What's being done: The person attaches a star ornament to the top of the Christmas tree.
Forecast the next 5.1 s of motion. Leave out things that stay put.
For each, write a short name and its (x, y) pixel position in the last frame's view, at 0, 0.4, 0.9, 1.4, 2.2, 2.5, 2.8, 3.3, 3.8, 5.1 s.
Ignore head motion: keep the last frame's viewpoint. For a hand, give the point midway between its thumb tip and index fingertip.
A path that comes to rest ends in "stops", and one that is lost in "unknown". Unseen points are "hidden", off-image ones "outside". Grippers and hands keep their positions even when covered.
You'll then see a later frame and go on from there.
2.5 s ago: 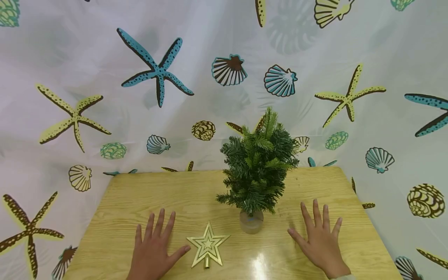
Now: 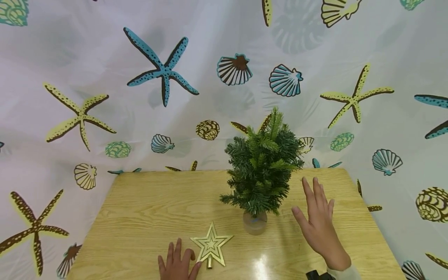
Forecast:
gold star tree topper: (211, 245) (211, 245) (209, 245) (208, 243) (209, 239) (207, 234) (208, 228) (209, 215) (211, 207) (208, 189)
left hand: (190, 249) (191, 249) (189, 254) (191, 253) (194, 247) (193, 243) (192, 237) (191, 226) (190, 219) (191, 201)
right hand: (279, 186) (279, 180) (279, 172) (277, 161) (272, 145) (266, 140) (262, 136) (254, 135) stops

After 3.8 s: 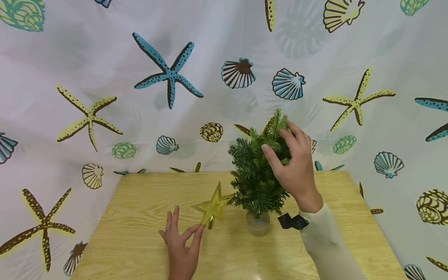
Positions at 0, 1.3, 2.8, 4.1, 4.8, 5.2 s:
gold star tree topper: (214, 207) (211, 189) (217, 126) (260, 67) (281, 76) (282, 77)
left hand: (194, 218) (194, 200) (200, 147) (235, 98) (252, 103) (251, 103)

